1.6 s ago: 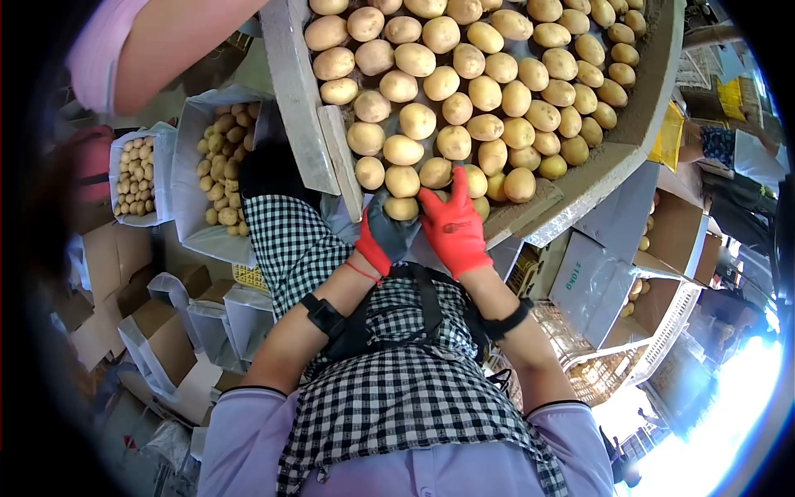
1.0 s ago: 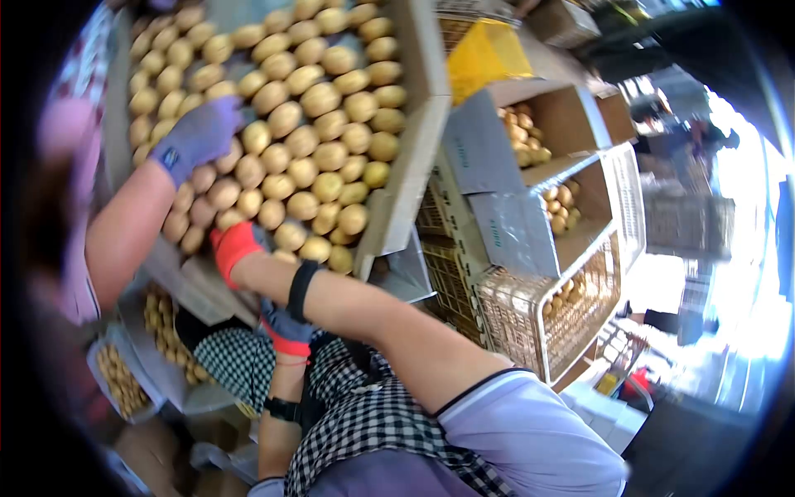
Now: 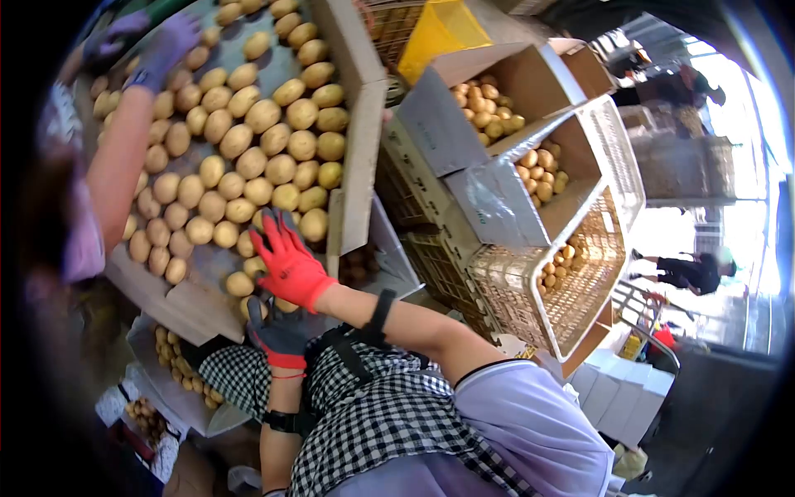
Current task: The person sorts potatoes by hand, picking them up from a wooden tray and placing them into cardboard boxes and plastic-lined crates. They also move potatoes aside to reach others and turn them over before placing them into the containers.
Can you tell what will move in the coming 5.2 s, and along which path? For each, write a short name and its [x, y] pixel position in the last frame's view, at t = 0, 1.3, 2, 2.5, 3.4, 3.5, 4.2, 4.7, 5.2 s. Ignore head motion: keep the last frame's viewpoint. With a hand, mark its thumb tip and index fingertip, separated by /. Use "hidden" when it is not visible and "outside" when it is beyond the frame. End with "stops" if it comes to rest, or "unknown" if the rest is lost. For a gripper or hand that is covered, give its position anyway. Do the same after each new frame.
left hand: [249, 301]/[271, 278] [243, 302]/[256, 277] [252, 309]/[259, 292] [245, 300]/[258, 283] [230, 306]/[247, 282] [227, 300]/[245, 280] [240, 313]/[251, 295] [251, 309]/[255, 291] [246, 306]/[256, 276]
right hand: [260, 276]/[256, 227] [264, 305]/[244, 275] [250, 283]/[251, 235] [244, 251]/[248, 204] [243, 246]/[260, 199] [253, 271]/[253, 227] [248, 247]/[258, 202] [245, 272]/[241, 230] [244, 276]/[222, 252]

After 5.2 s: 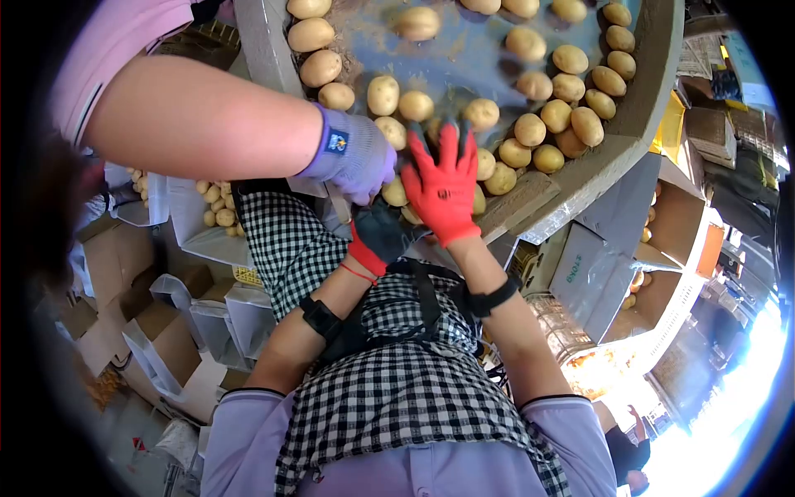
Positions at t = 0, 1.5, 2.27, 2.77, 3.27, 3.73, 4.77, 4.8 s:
yellow potato: hidden hidden hidden hidden [482, 107] [467, 133] hidden hidden
left hand: [365, 183]/[402, 167] [367, 175]/[430, 165] [371, 177]/[435, 166] [446, 206]/[447, 168] [379, 170]/[434, 159] [373, 177]/[428, 168] [360, 189]/[410, 180] [362, 191]/[408, 180]
right hand: [406, 164]/[411, 124] [435, 178]/[453, 141] [643, 284]/[651, 281] [651, 279]/[663, 277] [444, 181]/[457, 135] [446, 180]/[444, 141] [390, 122]/[411, 71] [389, 118]/[414, 68]

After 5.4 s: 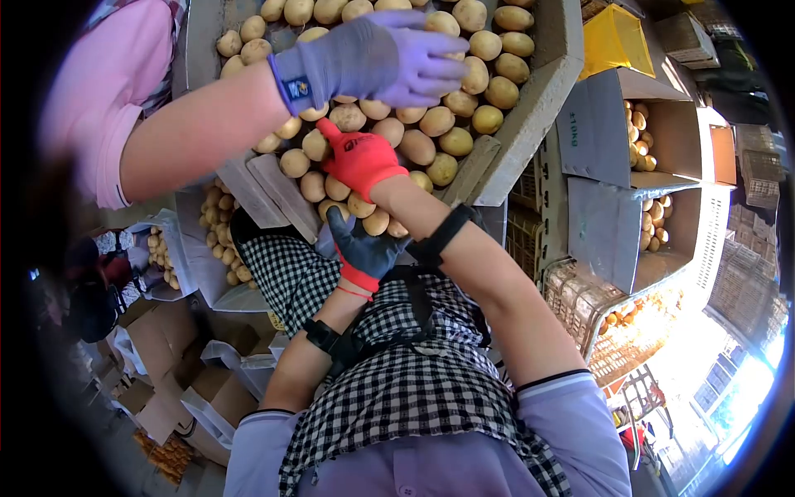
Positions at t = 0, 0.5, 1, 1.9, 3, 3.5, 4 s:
yellow potato: hidden [346, 141] [340, 145] [682, 236] hidden hidden hidden
yellow potato: hidden hidden hidden hidden [294, 190] [294, 190] [310, 226]
left hand: [329, 209]/[377, 189] [320, 203]/[370, 181] [319, 205]/[357, 181] [320, 193]/[366, 171] [312, 208]/[354, 183] [330, 209]/[362, 194] [319, 205]/[332, 188]
right hand: [326, 159]/[325, 122] [671, 220]/[691, 224] [339, 159]/[326, 145] [661, 223]/[693, 222] [347, 203]/[336, 166] [614, 195]/[646, 178] [352, 158]/[387, 103]

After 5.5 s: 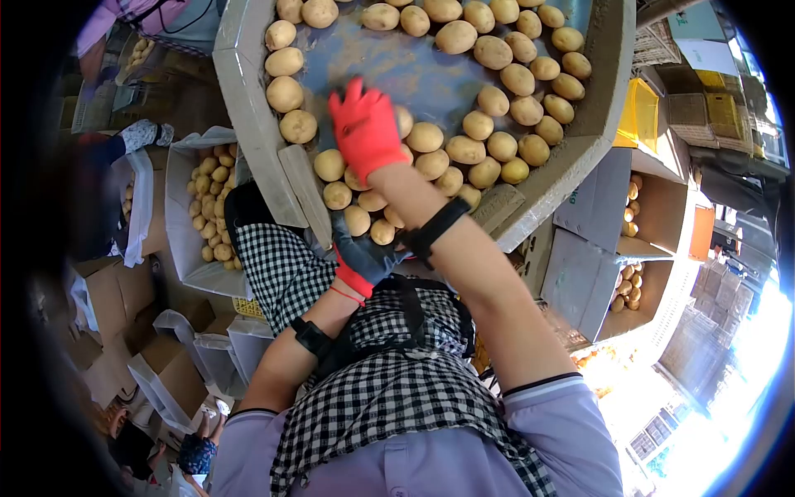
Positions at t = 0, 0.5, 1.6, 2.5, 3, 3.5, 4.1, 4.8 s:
brownish potato: hidden hidden hidden hidden hidden hidden [472, 37] [507, 111]
left hand: [337, 205]/[386, 193] [351, 207]/[387, 198] [340, 195]/[391, 181] [353, 217]/[365, 205] [343, 212]/[370, 198] [348, 215]/[371, 199] [339, 193]/[389, 181] [336, 190]/[398, 176]
right hand: [348, 111]/[349, 89] [608, 264]/[631, 252] [483, 64]/[500, 46] [397, 211]/[413, 168] [454, 127]/[499, 96] [366, 204]/[383, 156] [462, 47]/[478, 19] [493, 79]/[506, 61]

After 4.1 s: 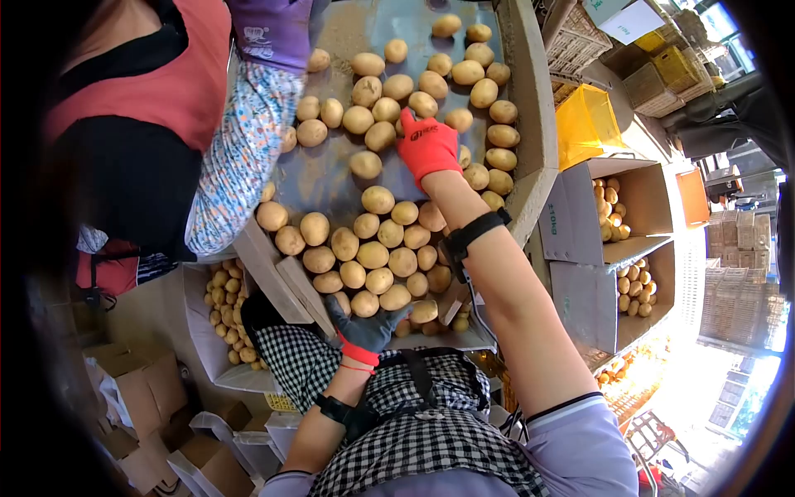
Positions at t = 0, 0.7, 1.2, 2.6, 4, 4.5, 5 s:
brownish potato: [405, 125] [450, 182] hidden hidden hidden hidden hidden
left hand: [331, 289]/[371, 271] [326, 288]/[376, 265] [384, 300]/[385, 270] [337, 298]/[353, 291] [351, 301]/[361, 289] [343, 298]/[359, 291] [323, 292]/[366, 270]
right hand: [399, 138]/[405, 106] [428, 160]/[438, 136] [410, 216]/[429, 181] [373, 259]/[396, 222] [373, 278]/[393, 235] [376, 280]/[397, 235] [378, 259]/[383, 221]

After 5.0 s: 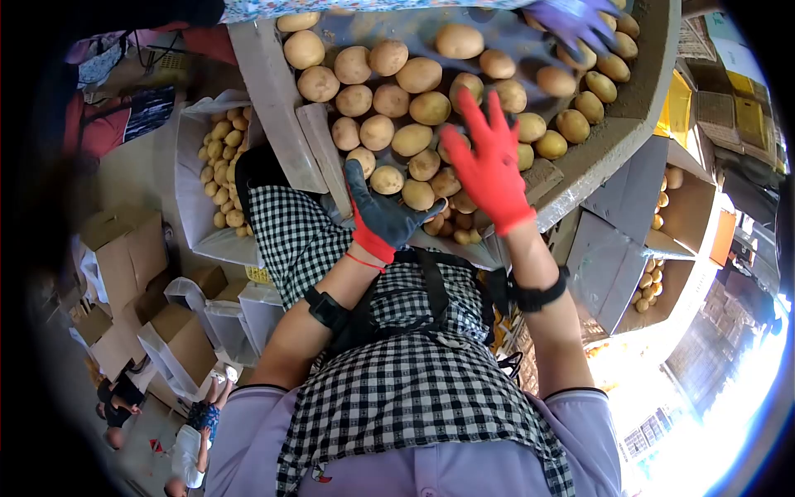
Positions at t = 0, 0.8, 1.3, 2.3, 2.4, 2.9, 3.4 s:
yellow potato: [467, 91] [655, 289] hidden hidden hidden hidden hidden
left hand: [349, 158]/[409, 144] [357, 171]/[409, 162] [382, 180]/[388, 160] [387, 185]/[400, 175] [369, 168]/[395, 168] [383, 175]/[394, 155] [415, 197]/[416, 172]
right hand: [439, 134]/[460, 90] [633, 284]/[659, 282] [414, 159]/[462, 112] [421, 136]/[477, 105] [399, 134]/[447, 91] [416, 154]/[454, 116] [448, 105]/[503, 80]

